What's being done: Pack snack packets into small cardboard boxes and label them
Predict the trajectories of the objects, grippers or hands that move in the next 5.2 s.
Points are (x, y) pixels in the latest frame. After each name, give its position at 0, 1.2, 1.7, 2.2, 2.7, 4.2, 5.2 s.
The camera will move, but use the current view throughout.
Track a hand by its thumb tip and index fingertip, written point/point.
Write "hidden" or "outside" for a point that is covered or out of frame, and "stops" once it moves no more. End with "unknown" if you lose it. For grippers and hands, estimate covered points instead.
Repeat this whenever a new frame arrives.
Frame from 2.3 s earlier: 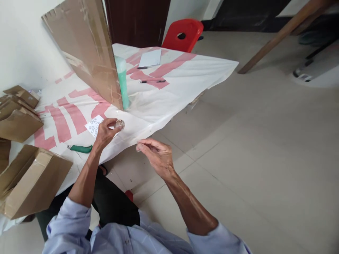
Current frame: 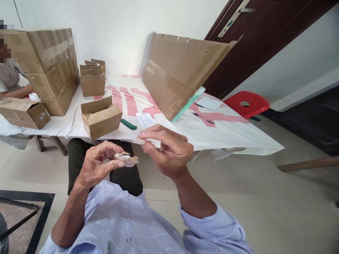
crumpled wad of tape: (127, 159) (125, 162) (125, 157) (112, 143) (122, 147) (129, 140) (124, 133)
left hand: (126, 164)/(120, 155) (127, 169)/(125, 161) (125, 162)/(122, 154) (111, 148)/(104, 144) (119, 150)/(122, 152) (127, 158)/(137, 150) (124, 141)/(131, 139)
right hand: (142, 139)/(138, 141) (129, 157)/(125, 161) (127, 154)/(120, 153) (117, 153)/(116, 162) (118, 149)/(118, 161) (124, 135)/(124, 144) (117, 136)/(118, 139)

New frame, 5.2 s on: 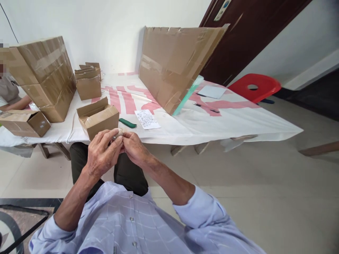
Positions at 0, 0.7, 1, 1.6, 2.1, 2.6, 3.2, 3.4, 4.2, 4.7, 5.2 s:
crumpled wad of tape: (119, 135) (113, 139) (111, 144) (110, 145) (115, 151) (120, 153) (120, 147) (120, 147) (116, 146) stops
left hand: (119, 144)/(125, 141) (116, 146)/(114, 144) (117, 154)/(111, 145) (119, 156)/(111, 140) (122, 164)/(116, 148) (128, 163)/(123, 150) (130, 157)/(114, 142) (130, 160)/(120, 146) (124, 145)/(117, 145) (122, 148)/(119, 142) (118, 144)/(115, 145)
right hand: (112, 139)/(114, 142) (106, 140)/(114, 147) (108, 142)/(113, 149) (113, 144)/(113, 149) (121, 145)/(123, 149) (127, 145)/(128, 154) (123, 140)/(126, 149) (123, 141)/(124, 149) (124, 145)/(119, 150) (122, 150)/(113, 144) (122, 151)/(117, 145)

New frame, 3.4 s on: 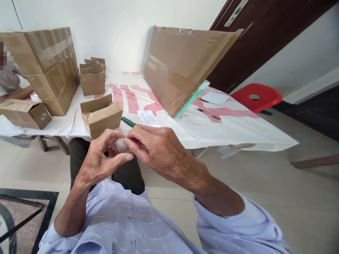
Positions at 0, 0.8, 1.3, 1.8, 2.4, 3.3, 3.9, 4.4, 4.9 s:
crumpled wad of tape: (121, 145) (117, 143) (117, 143) (118, 144) (116, 140) (164, 118) stops
small open cardboard box: (102, 116) (102, 116) (102, 116) (102, 116) (102, 116) (105, 108) (106, 113) (107, 116) (107, 118)
left hand: (135, 157)/(125, 142) (129, 142)/(122, 141) (127, 144)/(124, 138) (124, 140)/(119, 141) (123, 140)/(120, 139) (100, 127)/(88, 107) (99, 131)/(91, 113) (100, 135)/(90, 115) (100, 136)/(89, 113)
right hand: (129, 137)/(128, 146) (129, 141)/(123, 146) (126, 146)/(118, 139) (127, 147)/(122, 141) (119, 141)/(120, 140) (169, 110)/(166, 115) (132, 117)/(131, 118) (123, 121)/(119, 120) (122, 128)/(122, 131)

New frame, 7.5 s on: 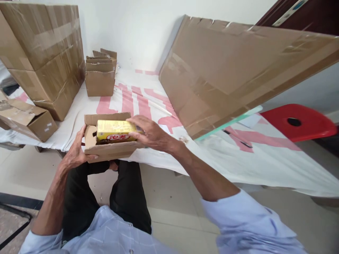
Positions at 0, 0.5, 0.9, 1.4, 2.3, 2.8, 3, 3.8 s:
small open cardboard box: (110, 140) (112, 134) (112, 134) (112, 134) (112, 134) (117, 133) (118, 132) (109, 119)
yellow snack box: (117, 131) (137, 109) (118, 127) (100, 94) (80, 83) (94, 102) (94, 101) (94, 91)
left hand: (98, 156)/(86, 124) (97, 145)/(89, 118) (93, 137)/(94, 126) (93, 101)/(88, 108) (79, 99)/(72, 94) (91, 108)/(84, 105) unknown
right hand: (128, 133)/(123, 125) (164, 105)/(149, 97) (143, 107)/(128, 107) (115, 94)/(111, 92) (121, 123)/(119, 115) (129, 144)/(130, 138) (128, 143)/(131, 138) (110, 123)/(113, 123)

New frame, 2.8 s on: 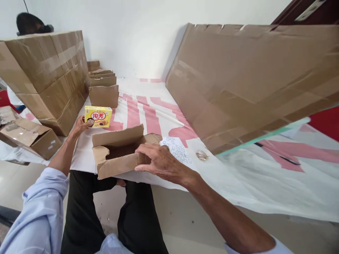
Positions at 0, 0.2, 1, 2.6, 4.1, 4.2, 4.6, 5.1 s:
small open cardboard box: (123, 152) (124, 150) (114, 135) (100, 101) stops
yellow snack box: (98, 117) (98, 116) (97, 107) hidden hidden hidden hidden hidden
small taped cardboard box with labels: (33, 139) (33, 139) (33, 139) (33, 139) (59, 146) (65, 147) (92, 150) (106, 153)
right hand: (136, 165)/(137, 158) (135, 163)/(138, 158) (115, 140)/(118, 139) (145, 154)/(144, 151) stops

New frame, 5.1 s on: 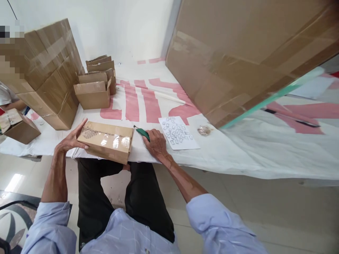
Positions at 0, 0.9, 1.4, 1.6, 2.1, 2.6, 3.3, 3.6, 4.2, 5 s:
green utility knife: (142, 133) (141, 144) (131, 144) (127, 143) (131, 147) (139, 140) (146, 144) stops
small taped cardboard box with labels: (106, 140) (99, 138) (99, 139) (98, 140) (101, 141) (101, 143) (103, 144) (103, 144) (104, 146) (103, 148)
left hand: (89, 148)/(88, 119) (74, 144)/(80, 129) (79, 151)/(80, 131) (80, 155)/(82, 124) (96, 159)/(97, 120) (94, 161)/(92, 122) (101, 164)/(93, 125) (103, 165)/(93, 126) (104, 165)/(93, 128) (104, 166)/(91, 130)
right hand: (145, 137)/(144, 135) (145, 145)/(140, 150) (134, 145)/(128, 146) (130, 146)/(124, 146) (133, 149)/(130, 156) (139, 144)/(137, 144) (117, 141)/(111, 136) (117, 142)/(111, 140) (117, 140)/(115, 143) (117, 141)/(117, 143)

